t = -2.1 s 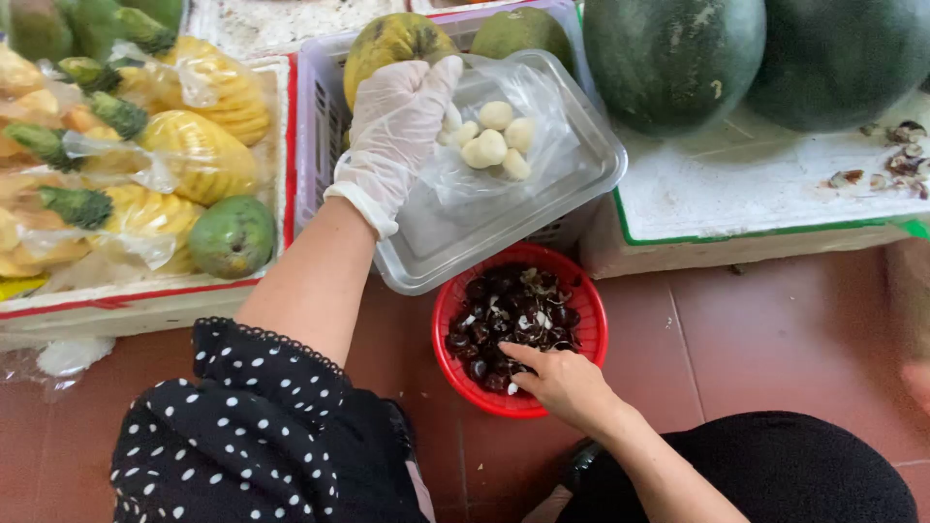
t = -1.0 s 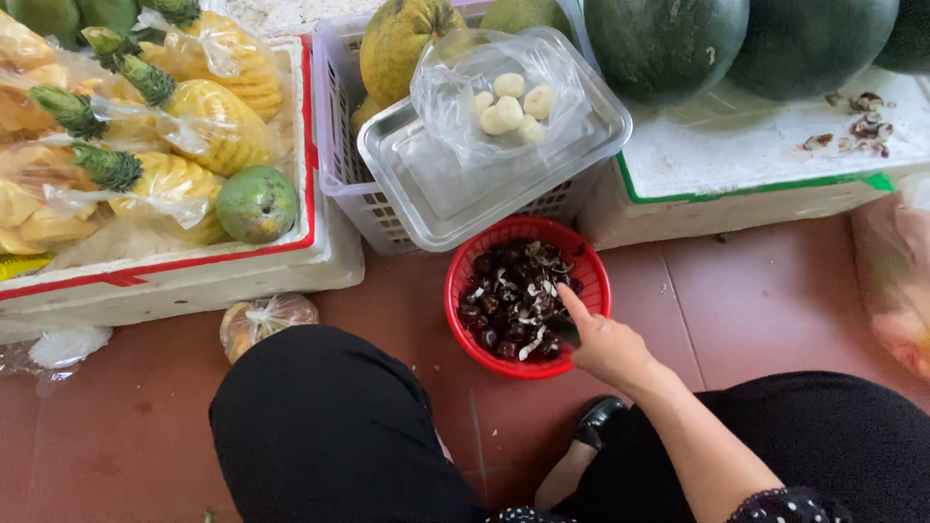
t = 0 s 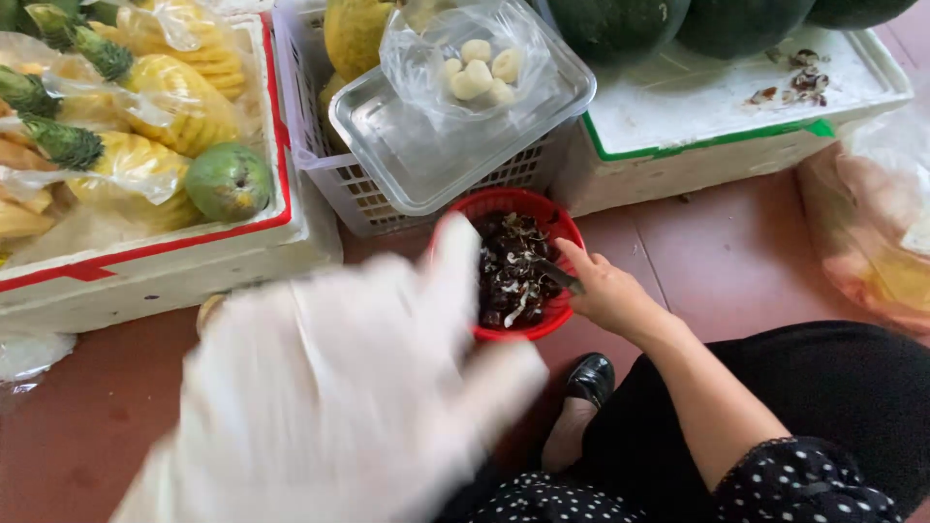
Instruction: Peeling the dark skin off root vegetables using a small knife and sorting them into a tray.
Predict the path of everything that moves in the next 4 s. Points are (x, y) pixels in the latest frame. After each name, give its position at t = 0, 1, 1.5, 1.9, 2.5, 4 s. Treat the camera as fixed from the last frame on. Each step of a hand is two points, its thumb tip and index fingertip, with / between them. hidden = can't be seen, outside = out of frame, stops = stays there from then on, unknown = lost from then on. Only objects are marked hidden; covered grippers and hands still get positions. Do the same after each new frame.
small dark knife: (562, 278) (613, 303) (710, 278) (756, 198) (645, 345) (606, 237)
left hand: (538, 356)/(445, 221) (564, 227)/(546, 229) (568, 218)/(547, 240) (362, 200)/(375, 176) (408, 345)/(406, 349) (474, 281)/(465, 273)
right hand: (575, 299)/(559, 240) (616, 305)/(631, 280) (731, 292)/(721, 287) (825, 231)/(765, 192) (650, 363)/(634, 326) (591, 198)/(576, 138)

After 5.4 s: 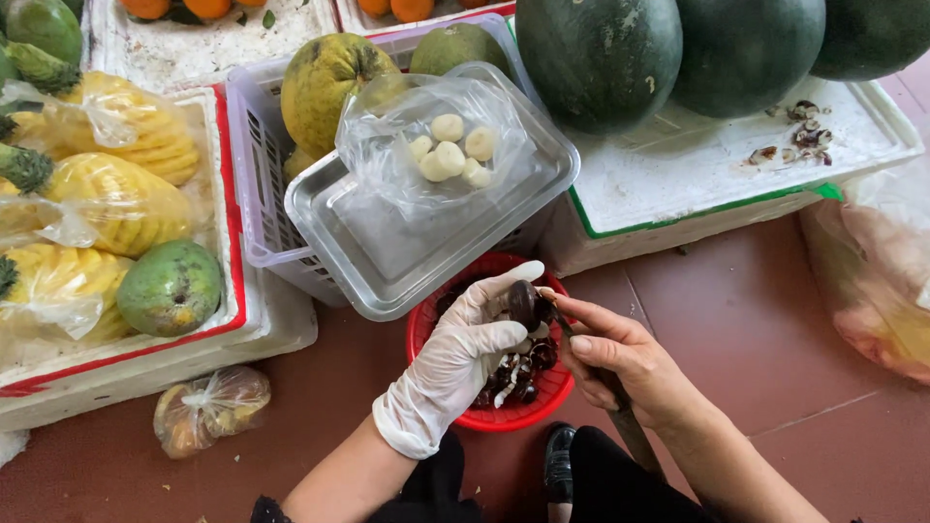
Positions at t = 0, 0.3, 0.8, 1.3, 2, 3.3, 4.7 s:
small dark knife: (610, 386) (608, 399) (563, 357) (554, 357) (557, 360) (554, 355) (585, 387)
water chestnut: (523, 304) (504, 312) (497, 308) (506, 310) (503, 328) (511, 326) (508, 314)
left hand: (525, 330)/(529, 269) (517, 337)/(510, 277) (513, 334)/(505, 272) (517, 337)/(510, 277) (511, 348)/(514, 298) (525, 355)/(512, 291) (519, 340)/(504, 290)
right hand: (574, 345)/(544, 295) (558, 363)/(538, 290) (536, 374)/(521, 301) (535, 380)/(522, 304) (533, 385)/(519, 319) (533, 364)/(525, 322) (550, 345)/(525, 307)

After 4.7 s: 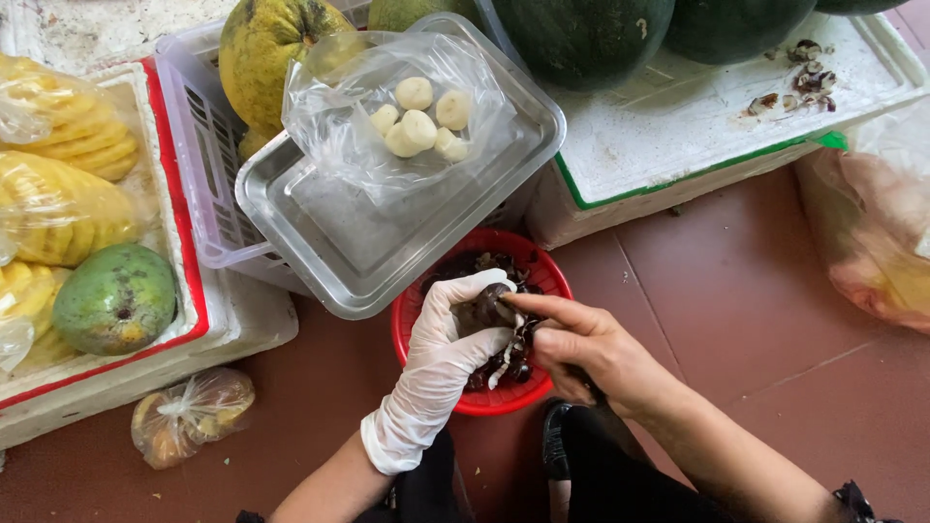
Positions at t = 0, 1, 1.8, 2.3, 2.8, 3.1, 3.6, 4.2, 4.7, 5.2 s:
small dark knife: (581, 378) (551, 345) (601, 369) (560, 348) (551, 351) (553, 348) (550, 340) (554, 340) (608, 384) (552, 345)
left hand: (508, 333)/(488, 277) (510, 327)/(493, 268) (508, 328)/(492, 266) (495, 321)/(481, 259) (498, 325)/(488, 264) (491, 327)/(489, 263) (495, 329)/(487, 268) (498, 336)/(491, 280) (489, 326)/(487, 271) (501, 331)/(494, 270)
right hand: (542, 336)/(513, 294) (523, 359)/(510, 300) (571, 325)/(539, 288) (533, 362)/(520, 295) (528, 377)/(508, 309) (535, 373)/(511, 304) (529, 366)/(510, 305) (534, 358)/(515, 312) (544, 346)/(534, 294) (526, 367)/(509, 307)

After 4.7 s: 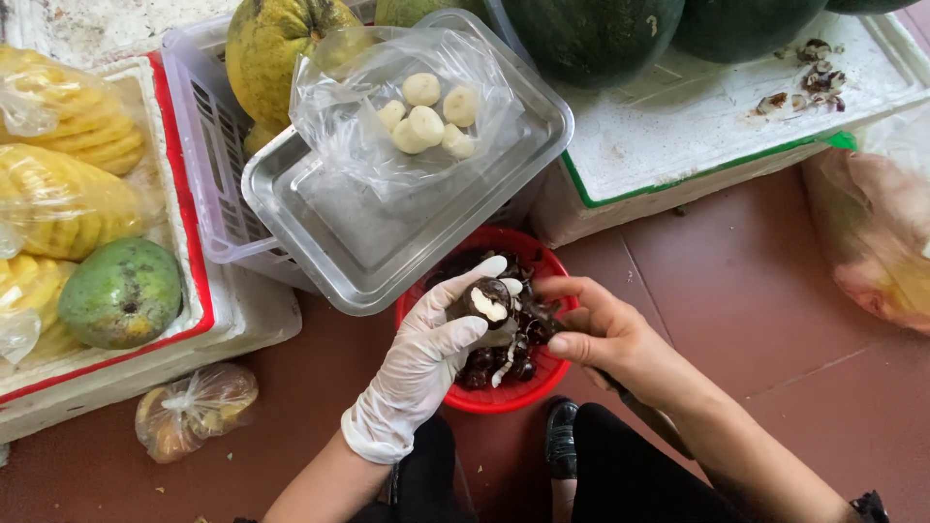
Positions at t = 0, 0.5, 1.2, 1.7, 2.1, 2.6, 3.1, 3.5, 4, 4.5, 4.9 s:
small dark knife: (613, 384) (558, 344) (558, 339) (611, 380) (567, 347) stops
water chestnut: (488, 301) (495, 305) (500, 309) (501, 312) (500, 307) (495, 303) (498, 306) (497, 306) (496, 319) (500, 307) (500, 309)
left hand: (495, 324)/(493, 269) (507, 330)/(500, 269) (506, 334)/(507, 277) (513, 336)/(509, 279) (506, 329)/(504, 275) (497, 320)/(496, 267) (502, 324)/(502, 275) (500, 321)/(501, 279) (483, 316)/(515, 301) (488, 311)/(512, 290) (492, 316)/(509, 284)
right hand: (549, 345)/(539, 293) (532, 366)/(514, 306) (535, 357)/(514, 307) (567, 335)/(539, 296) (540, 368)/(529, 286) (539, 371)/(522, 300) (531, 370)/(518, 305) (534, 364)/(519, 309) (534, 378)/(517, 320) stops

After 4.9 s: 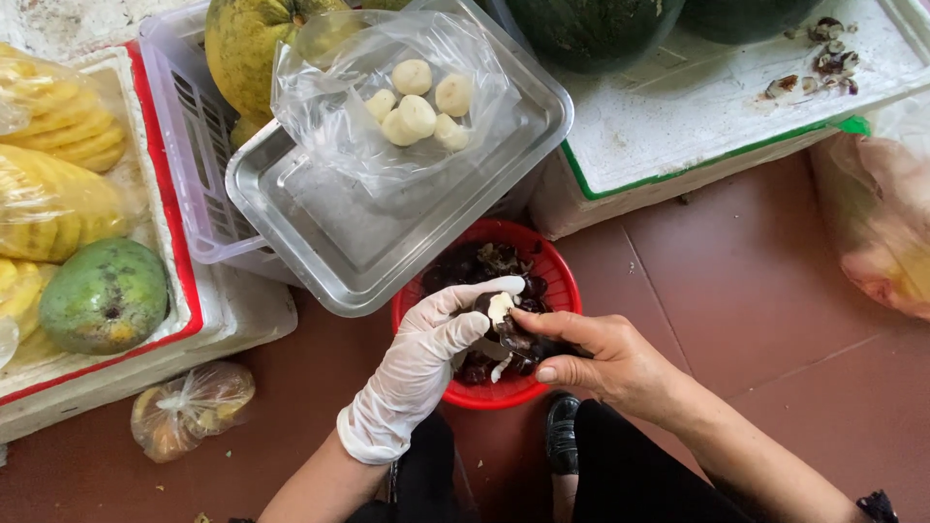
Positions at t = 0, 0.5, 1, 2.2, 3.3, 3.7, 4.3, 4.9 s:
small dark knife: (561, 347) (561, 345) (612, 377) (597, 377) (567, 342) stops
left hand: (488, 318)/(506, 282) (501, 316)/(505, 284) (494, 315)/(506, 279) (499, 316)/(506, 271) (487, 312)/(508, 272) (482, 315)/(515, 278) (491, 310)/(507, 267) (504, 340)/(519, 275)
right hand: (538, 375)/(517, 318) (531, 371)/(518, 330) (578, 347)/(550, 302) (554, 347)/(533, 304) (545, 370)/(530, 302) (549, 366)/(532, 306) (544, 357)/(534, 306) (549, 365)/(534, 306)

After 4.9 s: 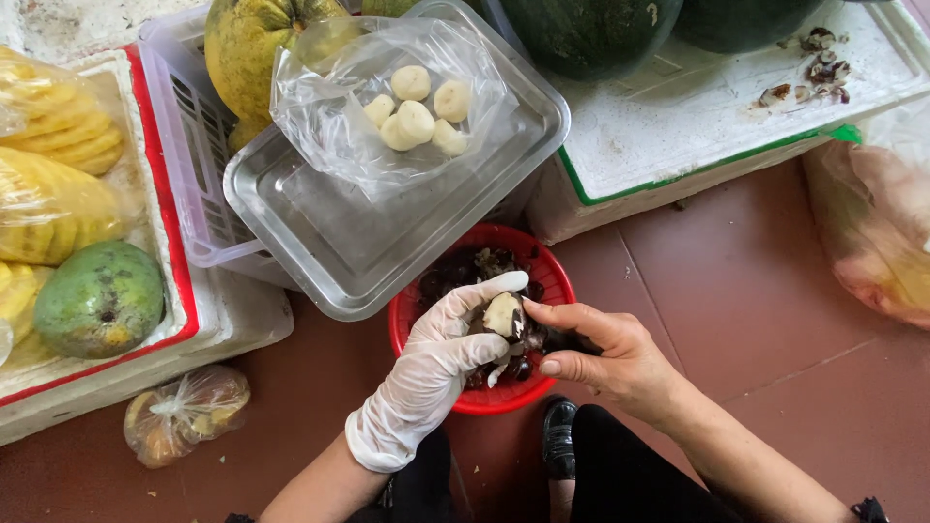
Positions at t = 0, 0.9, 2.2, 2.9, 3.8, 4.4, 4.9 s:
small dark knife: (570, 341) (567, 349) (609, 381) (562, 344) (566, 358) (559, 346) (561, 349)
water chestnut: (503, 315) (495, 330) (496, 322) (496, 320) (495, 335) (495, 314) (493, 319)
left hand: (502, 344)/(516, 279) (506, 355)/(516, 285) (503, 341)/(502, 282) (503, 342)/(495, 281) (496, 341)/(509, 297) (503, 342)/(501, 278) (497, 350)/(506, 279)
right hand: (546, 369)/(531, 310) (545, 376)/(521, 318) (568, 348)/(539, 305) (532, 367)/(523, 301) (536, 383)/(520, 314) (537, 373)/(527, 312) (539, 383)/(522, 313)

